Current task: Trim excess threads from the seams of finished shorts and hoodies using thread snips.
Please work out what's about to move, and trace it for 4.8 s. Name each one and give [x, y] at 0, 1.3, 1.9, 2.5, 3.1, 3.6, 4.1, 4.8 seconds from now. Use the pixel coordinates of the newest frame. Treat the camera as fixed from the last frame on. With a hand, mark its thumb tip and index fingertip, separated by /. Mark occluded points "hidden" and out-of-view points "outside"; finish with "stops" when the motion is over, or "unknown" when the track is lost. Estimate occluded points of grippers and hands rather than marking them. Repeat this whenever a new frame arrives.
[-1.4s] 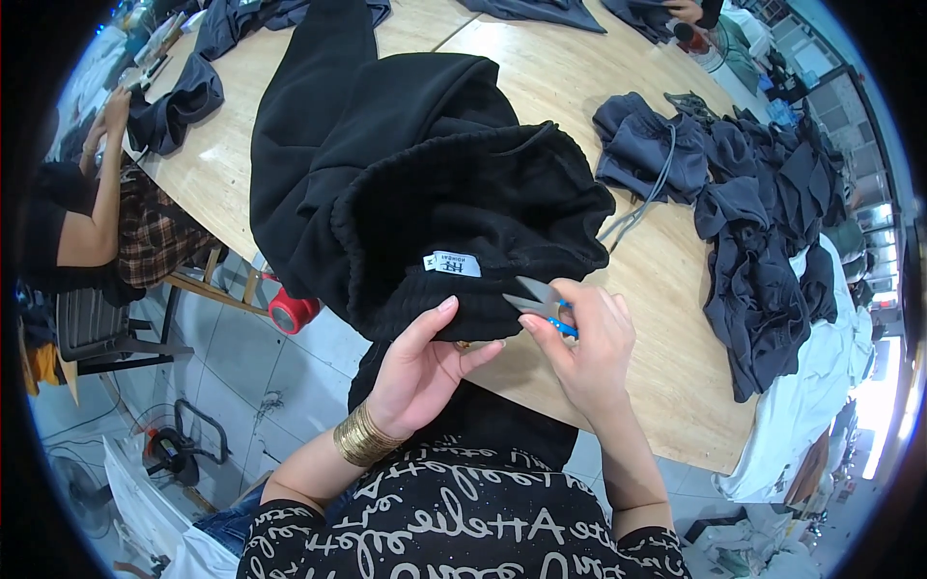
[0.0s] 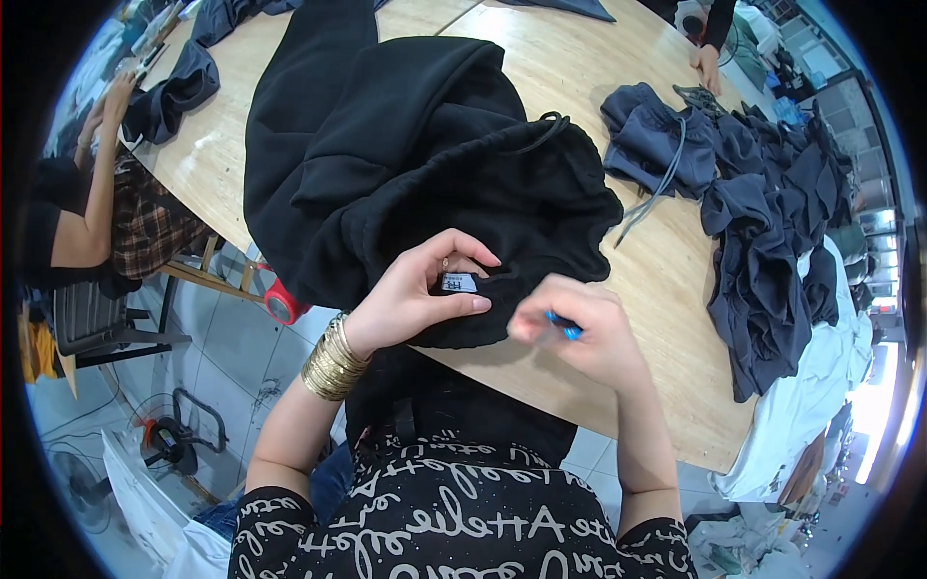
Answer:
black drawstring sweatpants: [420, 188] [415, 144] [395, 156] [394, 156] [393, 160] [397, 160] stops
blue-handled thread snips: [562, 323] [500, 267] [483, 246] [479, 244] [470, 252] [487, 257] [489, 266] [488, 283]
left hand: [485, 308]/[490, 264] [406, 228]/[400, 225] [428, 232]/[421, 233] [419, 223]/[409, 219] [414, 241]/[404, 237] [433, 271]/[424, 259] [433, 273]/[424, 263] [416, 325]/[410, 317]
right hand: [518, 342]/[523, 316] [489, 284]/[503, 256] [473, 261]/[498, 240] [468, 255]/[498, 244] [465, 264]/[493, 250] [478, 268]/[502, 254] [482, 279]/[506, 264] [482, 295]/[505, 279]

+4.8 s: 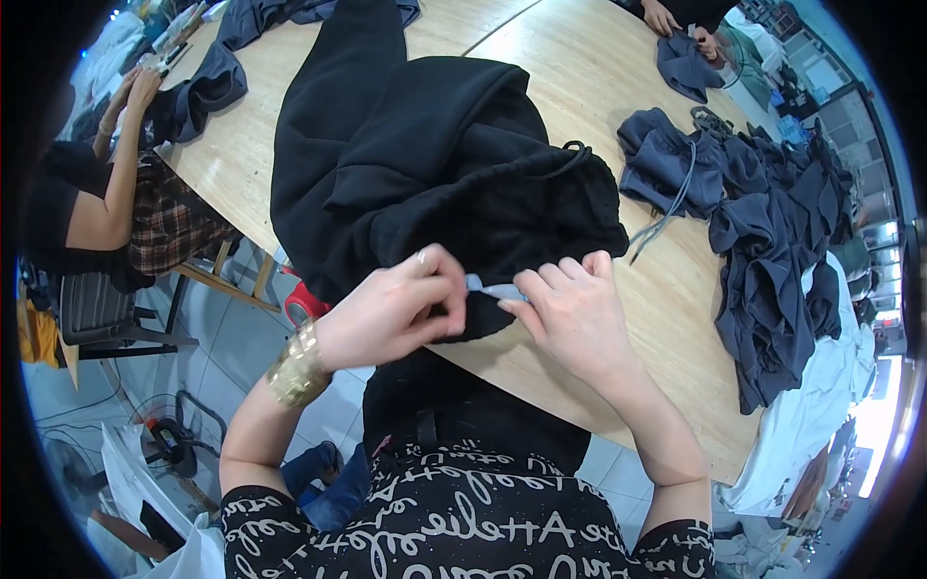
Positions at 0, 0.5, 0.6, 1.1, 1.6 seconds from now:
blue-handled thread snips: [516, 294] [624, 270] [581, 265] [684, 310] [587, 334]
left hand: [450, 331]/[444, 323] [397, 379]/[385, 386] [425, 400]/[412, 402] [435, 397]/[441, 384] [408, 293]/[388, 230]
right hand: [510, 305]/[531, 290] [597, 269]/[606, 257] [556, 265]/[564, 253] [654, 320]/[654, 322] [564, 324]/[564, 294]

